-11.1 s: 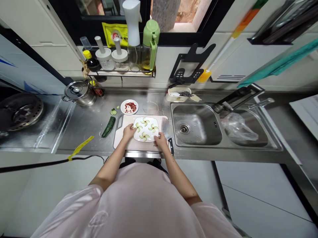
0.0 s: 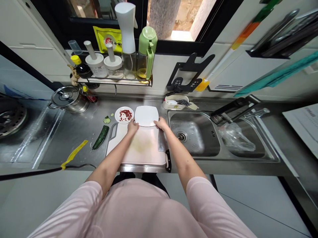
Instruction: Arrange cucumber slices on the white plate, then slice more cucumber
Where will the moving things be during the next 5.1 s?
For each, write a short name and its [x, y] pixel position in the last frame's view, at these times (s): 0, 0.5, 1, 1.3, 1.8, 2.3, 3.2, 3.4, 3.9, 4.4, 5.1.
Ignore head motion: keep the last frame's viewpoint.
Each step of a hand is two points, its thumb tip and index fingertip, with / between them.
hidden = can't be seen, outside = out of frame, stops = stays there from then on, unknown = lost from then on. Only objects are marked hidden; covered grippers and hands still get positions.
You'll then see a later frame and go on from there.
dark green cucumber: [101, 138] [101, 138] [101, 138] [101, 138] [101, 138] [100, 137] [123, 143] stops
kitchen cleaver with black handle: [164, 147] [164, 147] [164, 147] [164, 147] [164, 147] [163, 147] [162, 148] [161, 146] [147, 144] [140, 145] [137, 143]
left hand: [139, 123]/[136, 119] [137, 123]/[136, 119] [138, 123]/[138, 120] [136, 122]/[135, 120] [112, 126]/[109, 123] [107, 132]/[102, 128] [129, 143]/[129, 137] [130, 143]/[130, 138] [129, 143]/[132, 138] [129, 141]/[131, 138] [130, 143]/[134, 139]
right hand: [154, 122]/[155, 120] [154, 121]/[158, 119] [154, 120]/[159, 119] [158, 125]/[160, 122] [164, 147]/[167, 145] [163, 151]/[168, 145] [166, 151]/[166, 149] [164, 150]/[164, 148] [150, 148]/[150, 147] [144, 149]/[144, 148] [141, 148]/[142, 148]

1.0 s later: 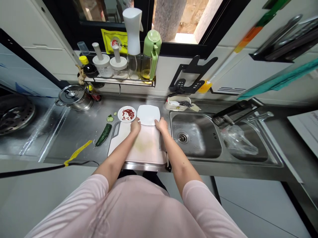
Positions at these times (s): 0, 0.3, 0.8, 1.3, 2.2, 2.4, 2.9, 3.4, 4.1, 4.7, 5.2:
dark green cucumber: [104, 135] [104, 135] [104, 135] [103, 134] [125, 141] [127, 142] [126, 143] [126, 143] [127, 143] [127, 143] [128, 145]
kitchen cleaver with black handle: [164, 147] [164, 147] [164, 147] [164, 147] [163, 147] [162, 145] [148, 143] [141, 143] stops
left hand: [140, 122]/[140, 120] [138, 122]/[138, 120] [115, 124]/[112, 121] [110, 130]/[105, 126] [130, 141]/[131, 136] [131, 142]/[132, 137] [131, 141]/[133, 137] [131, 140]/[133, 136] [132, 142]/[135, 138] [133, 143]/[136, 139] [134, 144]/[137, 140]
right hand: [156, 120]/[160, 119] [160, 125]/[162, 122] [165, 147]/[168, 145] [164, 151]/[169, 145] [167, 150]/[167, 149] [165, 150]/[165, 147] [151, 147]/[151, 147] [145, 148]/[146, 147] stops

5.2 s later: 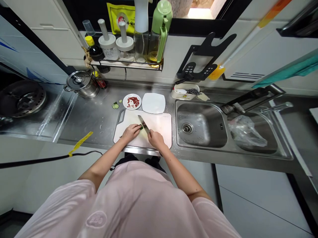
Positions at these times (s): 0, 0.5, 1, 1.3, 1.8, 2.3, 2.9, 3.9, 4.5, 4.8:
right hand: [149, 134]/[150, 134] [149, 135]/[149, 135] [153, 139]/[153, 139] [153, 139]/[154, 139] [152, 136]/[151, 136] [147, 131]/[146, 130] [151, 137]/[150, 136] [150, 136]/[150, 135] [148, 134]/[148, 133] [148, 133]/[148, 133]

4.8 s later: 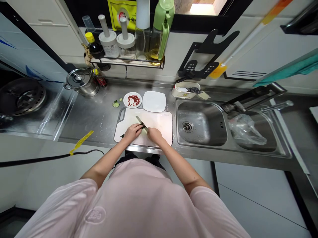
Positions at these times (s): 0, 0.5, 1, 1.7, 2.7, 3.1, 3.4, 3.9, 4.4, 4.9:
kitchen cleaver with black handle: [143, 125] [145, 128] [142, 124] [143, 124] [147, 130] [141, 122] [143, 126] [142, 124] [145, 128] [149, 134]
right hand: [149, 131]/[148, 131] [150, 133]/[150, 133] [148, 131]/[147, 130] [148, 131]/[147, 130] [151, 137]/[151, 136] [146, 129]/[145, 128] [149, 133]/[149, 133] [148, 132]/[147, 131] [151, 135]/[149, 134] [155, 142]/[155, 141]

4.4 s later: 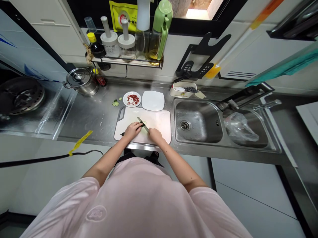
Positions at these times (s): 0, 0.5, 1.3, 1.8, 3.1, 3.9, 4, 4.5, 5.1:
kitchen cleaver with black handle: [145, 126] [149, 132] [160, 131] [160, 127] [159, 127] [159, 126] [159, 126] stops
thin round cucumber slice: [145, 123] [145, 123] [145, 123] hidden [128, 112] stops
left hand: [141, 127]/[143, 124] [141, 128]/[143, 124] [144, 126]/[144, 120] [145, 123]/[144, 122] [126, 112]/[126, 110] [126, 110]/[128, 109] [126, 110]/[128, 109] [127, 110]/[126, 107] [137, 125]/[138, 123]
right hand: [150, 133]/[149, 132] [155, 139]/[154, 139] [163, 138]/[164, 139] [162, 134]/[163, 135] [162, 133]/[163, 134] stops

